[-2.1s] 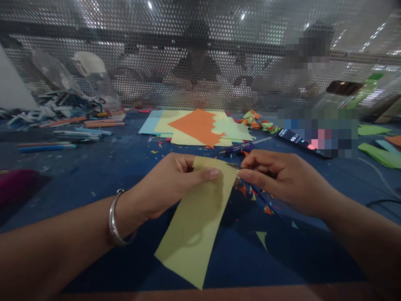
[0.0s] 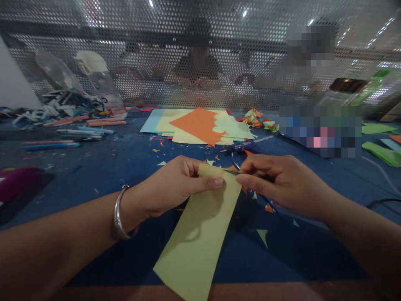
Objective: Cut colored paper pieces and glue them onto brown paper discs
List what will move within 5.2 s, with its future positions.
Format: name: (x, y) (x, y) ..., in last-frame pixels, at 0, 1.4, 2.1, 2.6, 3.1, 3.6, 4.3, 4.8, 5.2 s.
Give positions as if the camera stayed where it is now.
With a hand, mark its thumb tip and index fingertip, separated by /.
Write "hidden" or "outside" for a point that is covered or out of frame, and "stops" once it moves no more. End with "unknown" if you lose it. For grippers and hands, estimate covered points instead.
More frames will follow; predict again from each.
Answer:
pale yellow paper sheet: (200, 230) (198, 235) (199, 235) (203, 231) (204, 232) (206, 236) (203, 235) (205, 237) (208, 238)

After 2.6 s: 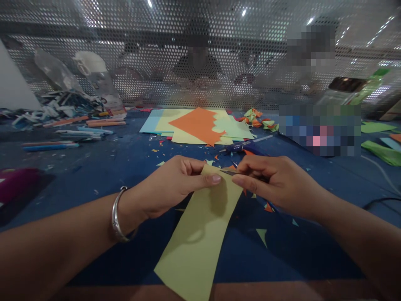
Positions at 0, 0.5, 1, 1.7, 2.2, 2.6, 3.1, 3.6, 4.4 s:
pale yellow paper sheet: (202, 231) (202, 232) (204, 235) (201, 235) (203, 237) (206, 237) (207, 241) stops
left hand: (230, 178)/(227, 189) (233, 179)/(231, 189) (232, 181)/(232, 189) (230, 181)/(229, 192) (233, 182)/(232, 193) (232, 184)/(234, 192) (233, 184)/(237, 193) (234, 186)/(237, 197) (236, 188)/(235, 200)

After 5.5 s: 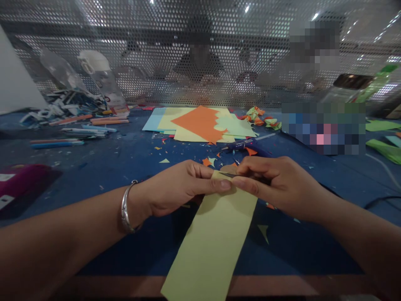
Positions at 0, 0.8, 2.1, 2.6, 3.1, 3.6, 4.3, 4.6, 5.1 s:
pale yellow paper sheet: (213, 239) (210, 242) (143, 170) (150, 165) stops
small dark snip scissors: (235, 175) (230, 179) (260, 155) (250, 164) (251, 165) (243, 158) stops
thin yellow paper strip: hidden hidden (224, 187) (221, 185) (217, 181) (229, 174) (233, 166) (241, 160) (224, 163)
left hand: (239, 188)/(235, 201) (246, 192)/(224, 206) (177, 138)/(173, 142) (217, 179)/(217, 177) (215, 177)/(211, 184) (216, 168)/(213, 175) (218, 160)/(218, 165) (219, 155)/(210, 164) (231, 163)/(232, 175)
right hand: (234, 180)/(244, 190) (232, 183)/(241, 192) (247, 165)/(260, 168) (252, 169)/(265, 174) (252, 171)/(265, 174) (251, 168)/(255, 165) (247, 166)/(242, 163) (252, 161)/(248, 164) (238, 180)/(235, 185)

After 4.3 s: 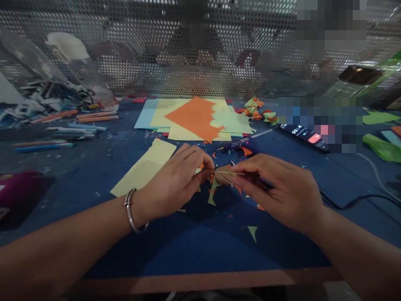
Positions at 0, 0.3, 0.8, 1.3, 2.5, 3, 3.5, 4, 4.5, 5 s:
thin yellow paper strip: (227, 172) (235, 168) (218, 170) (220, 185) (222, 180) (223, 180) (221, 185) (222, 188) (223, 189) (224, 191)
left hand: (212, 168)/(212, 172) (212, 164)/(204, 171) (224, 174)/(226, 183) (225, 194)/(225, 198) (223, 190)/(220, 195) (226, 190)/(222, 200) (229, 193)/(221, 204) (229, 187)/(225, 204) (228, 196)/(223, 206) (229, 200)/(221, 209)
right hand: (241, 176)/(236, 173) (245, 172)/(242, 175) (231, 190)/(228, 194) (230, 185)/(227, 189) (225, 184)/(226, 183) (224, 185)/(226, 185) (226, 185)/(229, 188) (226, 182)/(231, 189) (227, 180)/(231, 188) (227, 184)/(233, 191)

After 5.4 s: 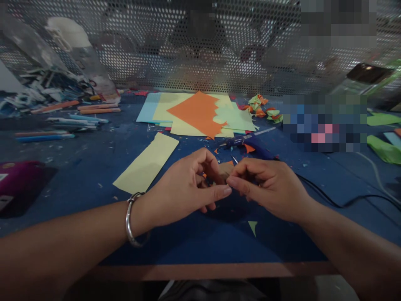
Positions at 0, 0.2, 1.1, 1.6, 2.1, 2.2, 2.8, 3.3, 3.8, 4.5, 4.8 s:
thin yellow paper strip: (226, 184) (223, 183) (209, 153) (210, 154) (210, 154) (210, 154) (212, 156) (211, 157) (213, 157) (212, 175) (215, 180)
slim blue pen-like tool: hidden hidden (256, 186) (256, 186) (254, 179) (254, 179) (259, 169) (277, 149) (265, 149) (252, 156) (256, 156)
left hand: (234, 191)/(220, 174) (232, 188)/(219, 173) (218, 158)/(212, 156) (218, 158)/(211, 158) (217, 159)/(211, 157) (217, 158)/(211, 157) (219, 162)/(213, 160) (219, 162)/(213, 160) (222, 162)/(216, 158) (222, 159)/(214, 172) (226, 165)/(217, 177)
right hand: (230, 179)/(236, 186) (229, 179)/(234, 187) (254, 175)/(257, 177) (257, 178)/(262, 182) (263, 181)/(259, 181) (262, 182)/(259, 180) (259, 177)/(254, 171) (260, 152)/(266, 152) (247, 149)/(254, 152) (246, 155)/(253, 157) (249, 153)/(255, 157)

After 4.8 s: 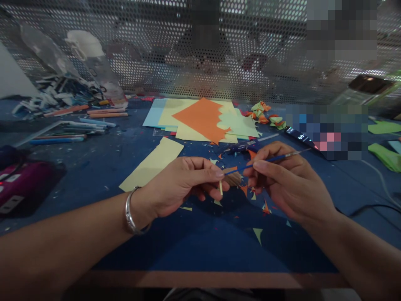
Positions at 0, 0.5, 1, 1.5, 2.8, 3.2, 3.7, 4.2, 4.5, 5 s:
thin yellow paper strip: (221, 186) (218, 183) (218, 186) (218, 186) (220, 177) (224, 182) (228, 194) (230, 188) (226, 180) (227, 179)
slim blue pen-like tool: (261, 163) (262, 163) (261, 164) (261, 168) (265, 167) (280, 167) (258, 183) (258, 183) (272, 177) (258, 177)
left hand: (232, 171)/(223, 183) (229, 169)/(225, 175) (227, 174)/(231, 170) (229, 175)/(227, 170) (232, 180)/(224, 172) (233, 176)/(219, 162) (239, 187)/(226, 168) (240, 201)/(227, 170) (236, 188)/(222, 168) (237, 188)/(220, 172)
right hand: (255, 160)/(260, 164) (254, 161)/(261, 164) (253, 161)/(258, 168) (252, 163)/(257, 176) (258, 159)/(263, 172) (261, 156)/(250, 158) (233, 183)/(228, 186) (234, 181)/(231, 185) (253, 168)/(239, 175) (238, 176)/(235, 176)

